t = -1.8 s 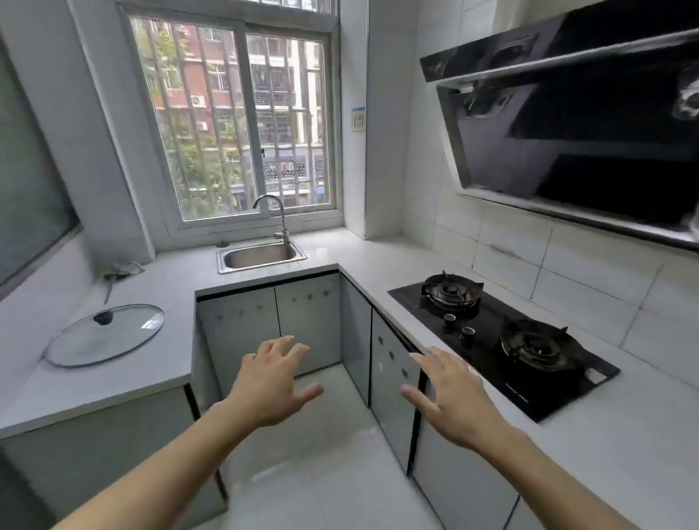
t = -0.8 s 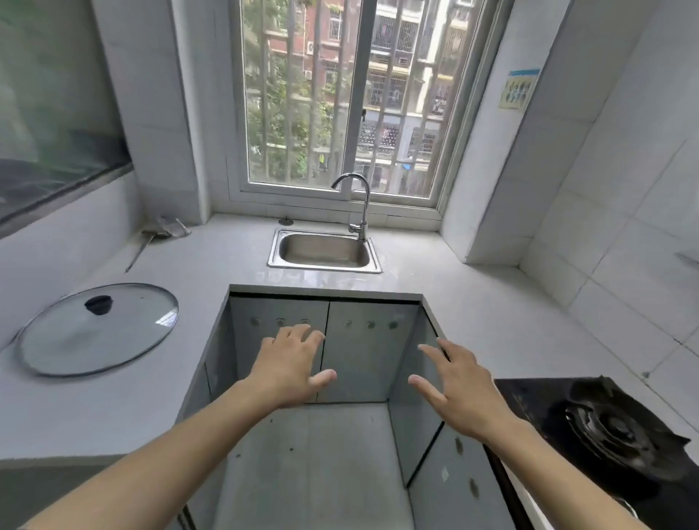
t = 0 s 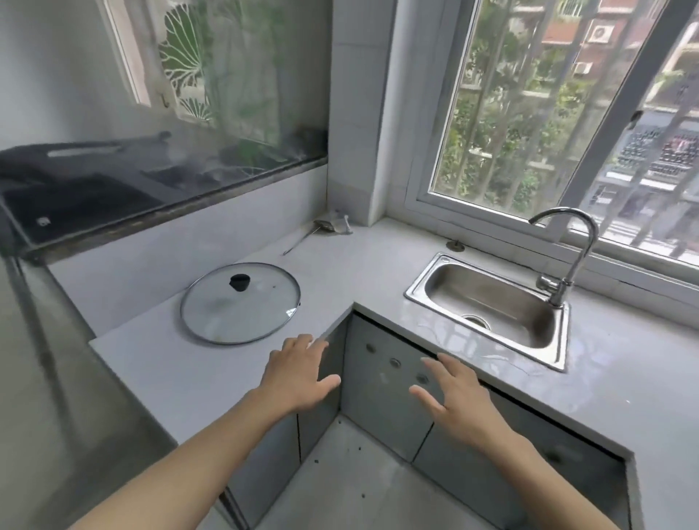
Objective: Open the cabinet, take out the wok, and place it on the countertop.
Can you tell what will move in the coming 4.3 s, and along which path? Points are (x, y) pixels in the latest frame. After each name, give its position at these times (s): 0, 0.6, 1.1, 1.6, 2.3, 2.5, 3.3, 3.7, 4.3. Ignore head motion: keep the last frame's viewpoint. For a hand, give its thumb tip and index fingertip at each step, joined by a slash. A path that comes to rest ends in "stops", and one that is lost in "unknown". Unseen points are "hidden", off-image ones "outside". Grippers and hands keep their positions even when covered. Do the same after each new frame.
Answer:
grey right-hinged cabinet door: (325, 396) (325, 396) (325, 396) (325, 396) (327, 368) (331, 371) (348, 377) (356, 375) (370, 367)
left hand: (340, 375)/(328, 343) (306, 326)/(293, 308) (316, 338)/(299, 327) (296, 376)/(286, 358) (293, 386)/(286, 364) (299, 385)/(292, 365) (298, 382)/(288, 365) (296, 383)/(288, 366) (304, 381)/(286, 360)
right hand: (413, 384)/(422, 355) (348, 320)/(352, 312) (352, 311)/(346, 326) (345, 332)/(331, 349) (322, 344)/(311, 362) (321, 357)/(320, 363) (360, 371)/(365, 359) (383, 369)/(383, 372) (386, 371)/(387, 358)

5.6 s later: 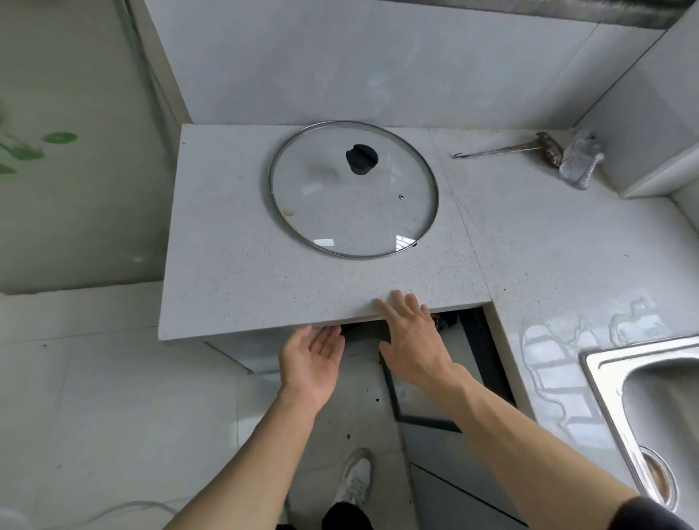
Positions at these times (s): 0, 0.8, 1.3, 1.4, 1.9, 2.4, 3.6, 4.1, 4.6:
grey left-hinged cabinet door: (268, 350) (272, 348) (272, 361) (270, 367) (244, 374) (227, 375) (259, 399) stops
left hand: (316, 326)/(327, 323) (327, 346)/(323, 347) (333, 385)/(312, 398) (324, 403)/(306, 409) (259, 497)/(240, 445) (211, 511)/(178, 460) (302, 454)/(286, 422) (310, 408)/(299, 389) (302, 370)/(296, 355)
right hand: (391, 339)/(376, 303) (381, 351)/(379, 301) (391, 358)/(379, 298) (388, 357)/(379, 300) (321, 387)/(313, 338) (304, 406)/(297, 358) (385, 426)/(384, 385) (360, 389)/(363, 366) (339, 351)/(342, 333)

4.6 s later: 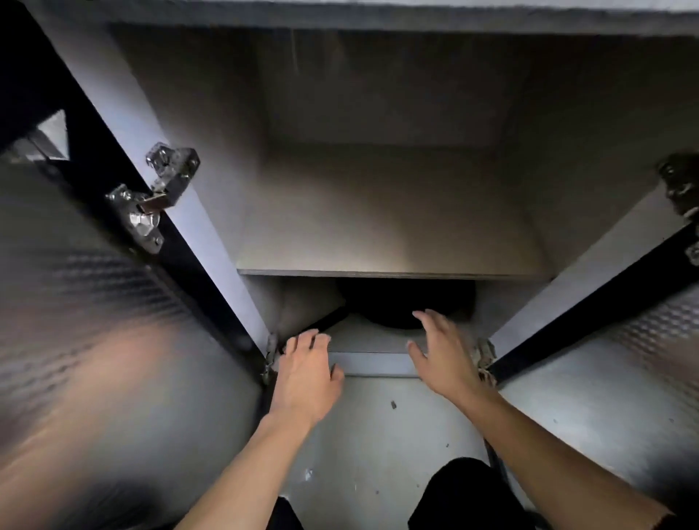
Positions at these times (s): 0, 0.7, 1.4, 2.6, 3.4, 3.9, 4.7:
black wok with long handle: (404, 298) (404, 298) (400, 308) (400, 326) (394, 336) (401, 353) hidden
left hand: (336, 364)/(328, 335) (335, 357)/(327, 319) (322, 368)/(323, 345) (323, 377)/(341, 354) (302, 386)/(326, 363) (297, 389)/(326, 360) unknown
right hand: (409, 340)/(416, 311) (398, 362)/(409, 322) (400, 370)/(402, 347) (440, 375)/(427, 371) (425, 377)/(426, 371) (429, 387)/(431, 378) outside

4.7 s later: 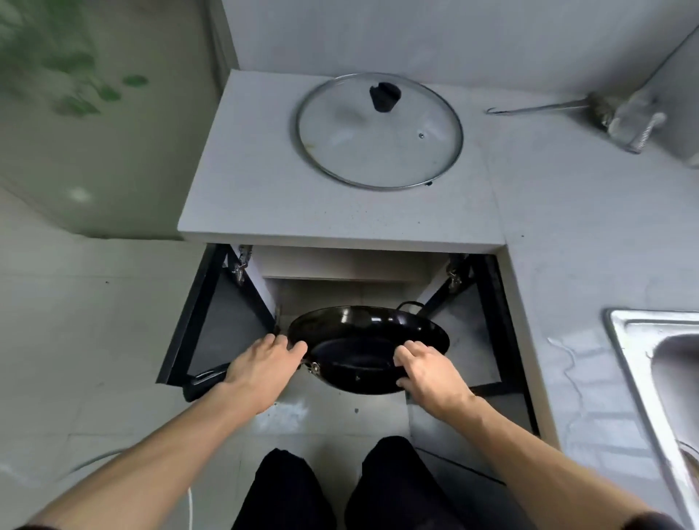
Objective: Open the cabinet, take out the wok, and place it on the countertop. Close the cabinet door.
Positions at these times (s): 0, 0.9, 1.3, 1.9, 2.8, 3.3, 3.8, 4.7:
black wok with long handle: (367, 348) (335, 354) (373, 329) (556, 148) (625, 142) (608, 160) (597, 168) (602, 166)
left hand: (260, 379)/(293, 348) (92, 400)/(129, 384) (65, 382)/(88, 374) (363, 152)/(414, 126) (510, 125)/(536, 116) (480, 160)/(512, 150) (460, 187)/(493, 176) (228, 267)/(226, 245)
right hand: (397, 380)/(396, 365) (401, 427)/(405, 404) (472, 463)/(481, 437) (644, 240)/(681, 217) (662, 207)/(687, 190) (634, 232)/(649, 224) (608, 261)/(623, 240) (337, 289)/(341, 248)

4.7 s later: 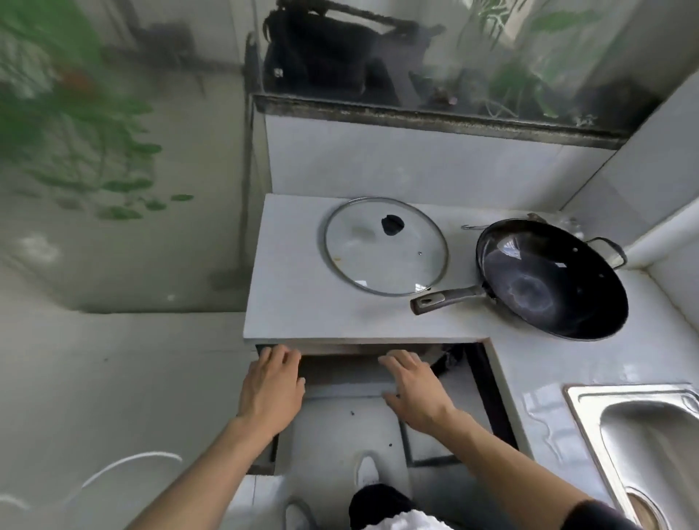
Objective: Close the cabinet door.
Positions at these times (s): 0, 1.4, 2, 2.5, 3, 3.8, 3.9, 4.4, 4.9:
grey left-hinged cabinet door: (265, 437) (279, 408) (318, 375) (312, 362) (313, 356) (305, 357) stops
left hand: (303, 377)/(298, 358) (270, 393)/(283, 406) (291, 369)/(326, 370) (295, 355)/(332, 348) (296, 343)/(329, 341) (369, 355)/(366, 329) (364, 358)/(360, 330) (356, 367)/(356, 328) (355, 369)/(357, 327)
right hand: (383, 390)/(380, 355) (354, 373)/(350, 332) (367, 368)/(352, 330) (366, 367)/(352, 330) (366, 364)/(352, 329) (445, 392)/(446, 365) (460, 407)/(466, 378) (471, 443)/(489, 406) (455, 440)/(480, 410)

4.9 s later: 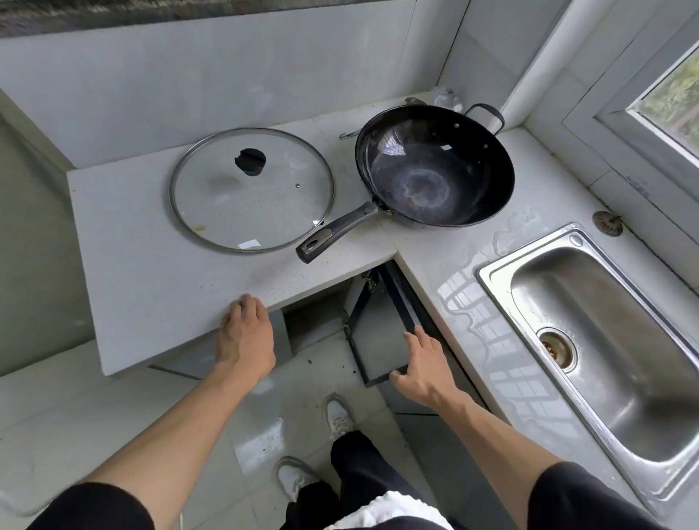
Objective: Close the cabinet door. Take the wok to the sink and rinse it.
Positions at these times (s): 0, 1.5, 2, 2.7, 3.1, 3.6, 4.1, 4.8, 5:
grey right-hinged cabinet door: (382, 325) (337, 311) (339, 308) (342, 304) (328, 313) stops
left hand: (265, 348)/(250, 302) (261, 344)/(253, 298) (261, 343)/(252, 294) (265, 345)/(254, 295) (269, 327)/(254, 296) (269, 263)/(260, 244) (296, 204)/(296, 191) (387, 216)/(386, 196) (417, 210)/(414, 188)
right hand: (390, 371)/(407, 329) (356, 303)/(319, 323) (337, 289)/(302, 302) (342, 279)/(307, 298) (358, 264)/(333, 280) (365, 220)/(357, 225) (394, 216)/(401, 210) (513, 253)/(530, 239) (551, 236)/(562, 223)

